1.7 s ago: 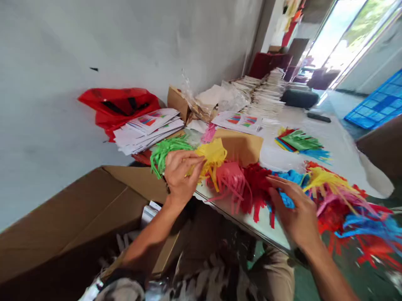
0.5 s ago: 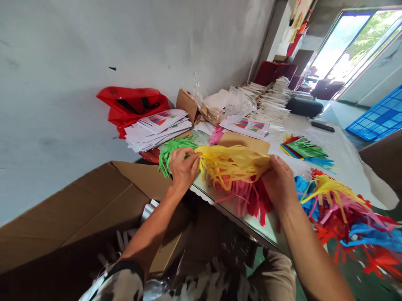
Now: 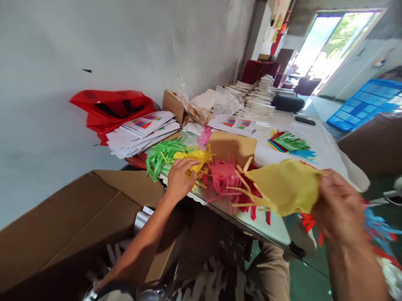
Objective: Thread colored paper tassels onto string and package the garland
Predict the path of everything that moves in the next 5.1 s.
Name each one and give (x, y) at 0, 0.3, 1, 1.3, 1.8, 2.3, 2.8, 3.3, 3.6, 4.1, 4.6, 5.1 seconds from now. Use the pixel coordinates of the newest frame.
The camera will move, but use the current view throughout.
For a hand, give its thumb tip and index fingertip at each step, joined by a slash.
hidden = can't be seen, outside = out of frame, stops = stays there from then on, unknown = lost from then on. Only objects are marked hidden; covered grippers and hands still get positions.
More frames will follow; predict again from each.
yellow fringed tissue sheet: (287, 186) (267, 225) (306, 237) (283, 234) (291, 234) (291, 237) (288, 230) (283, 229) (279, 228) (278, 227) (276, 222) (285, 228)
left hand: (199, 170)/(203, 164) (239, 227)/(269, 226) (252, 190)/(248, 173) (266, 224)/(266, 196) (273, 239)/(290, 229) (269, 231)/(283, 222) (276, 235)/(280, 221) (269, 226)/(268, 227) (266, 217)/(263, 216) (265, 215)/(261, 214) (251, 202)/(252, 196) (289, 263)/(295, 239)
right hand: (317, 177)/(312, 178) (280, 227)/(279, 231) (318, 230)/(318, 235) (288, 220)/(290, 228) (303, 223)/(288, 212) (322, 262)/(305, 230) (289, 258)/(285, 238) (299, 244)/(296, 253) (297, 236)/(295, 240) (297, 233)/(299, 239) (295, 232)/(298, 236) (312, 240)/(312, 238)

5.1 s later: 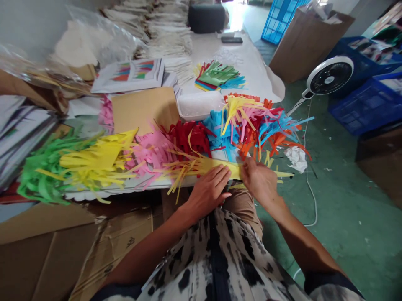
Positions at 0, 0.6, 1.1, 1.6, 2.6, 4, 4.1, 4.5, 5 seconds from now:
yellow fringed tissue sheet: (226, 169) (225, 171) (230, 170) (225, 173) (215, 175) (211, 174) (212, 175) (220, 173) (218, 172)
left hand: (232, 194)/(233, 174) (214, 194)/(220, 177) (227, 196)/(231, 176) (225, 197)/(229, 180) (201, 173)/(198, 177) (182, 184)/(193, 183) (197, 184)/(207, 181) (214, 179)/(216, 179) (208, 171)/(205, 175)
right hand: (246, 166)/(247, 164) (238, 184)/(234, 176) (241, 183)/(240, 174) (243, 192)/(233, 187) (228, 172)/(232, 174) (230, 183)/(225, 175) (229, 182)/(224, 174) (228, 177)/(225, 174) (228, 169)/(232, 171)

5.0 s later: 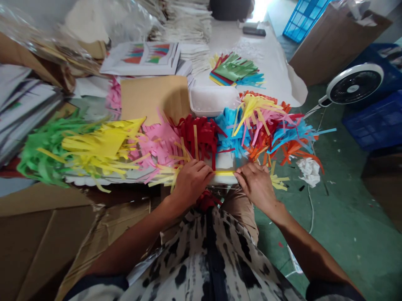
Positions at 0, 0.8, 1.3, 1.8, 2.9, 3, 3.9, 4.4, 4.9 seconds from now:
yellow fringed tissue sheet: (224, 174) (226, 173) (226, 173) (224, 172) (223, 177) (223, 178) (213, 233) (205, 267) (193, 209)
left hand: (214, 172)/(211, 175) (213, 179)/(217, 174) (221, 178)/(219, 177) (216, 170)/(213, 171) (218, 188)/(223, 179) (216, 188)/(221, 182) (223, 231)/(220, 227) (226, 255)/(219, 238) (201, 182)/(201, 174)
right hand: (236, 173)/(239, 175) (243, 179)/(236, 174) (230, 176)/(228, 173) (234, 172)/(236, 174) (226, 188)/(222, 181) (220, 193)/(221, 182) (226, 215)/(221, 210) (220, 227)/(220, 228) (213, 128)/(209, 129)

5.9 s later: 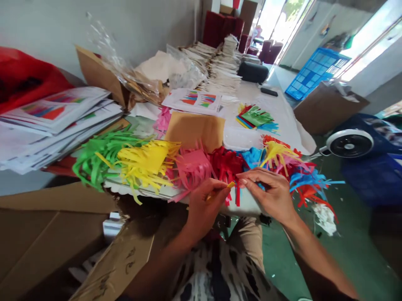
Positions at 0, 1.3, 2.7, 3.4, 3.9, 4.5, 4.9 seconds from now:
yellow fringed tissue sheet: (221, 192) (250, 225) (242, 222) (246, 217) (248, 217) (251, 216) (249, 219)
left hand: (229, 188)/(228, 190) (257, 224)/(258, 228) (262, 220)/(262, 221) (259, 217)/(255, 219) (260, 215)/(258, 219) (259, 215)/(256, 216) (261, 216)/(261, 224)
right hand: (242, 180)/(236, 182) (267, 227)/(265, 224) (263, 219)/(264, 220) (263, 217)/(262, 216) (263, 219)/(262, 214) (267, 211)/(265, 215) (269, 212)/(267, 218)

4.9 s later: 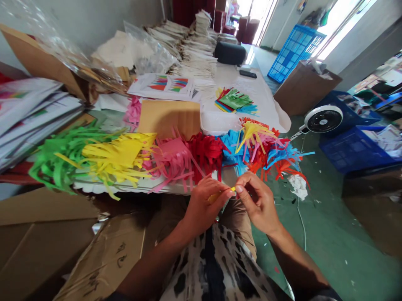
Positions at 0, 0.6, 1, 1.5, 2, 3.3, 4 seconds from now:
yellow fringed tissue sheet: (221, 195) (223, 192) (228, 182) (239, 147) (246, 125) stops
green fringed tissue sheet: hidden hidden hidden hidden hidden (65, 157) (54, 155)
left hand: (232, 190)/(233, 197) (230, 193)/(233, 197) (222, 189)/(223, 202) (95, 187)/(105, 192) (50, 148)/(40, 149) (66, 164)/(53, 153) (43, 158)/(57, 157)
right hand: (238, 185)/(238, 191) (231, 185)/(226, 195) (242, 162)/(236, 170) unknown

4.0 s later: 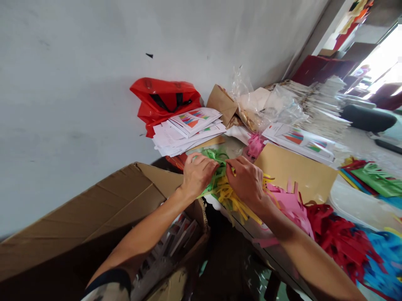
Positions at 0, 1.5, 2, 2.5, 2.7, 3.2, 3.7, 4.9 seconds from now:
green fringed tissue sheet: (220, 166) (262, 157) (387, 163) outside outside outside outside outside
pile of green fringed tissue: (212, 165) (217, 159) (218, 164) (224, 170) (214, 164) stops
left hand: (217, 166)/(219, 167) (216, 140)/(209, 144) (222, 148)/(217, 152) (231, 169)/(226, 164) outside/(401, 245) outside (363, 281)/(340, 249) outside
right hand: (228, 164)/(224, 163) (307, 146)/(297, 149) outside outside outside outside outside outside

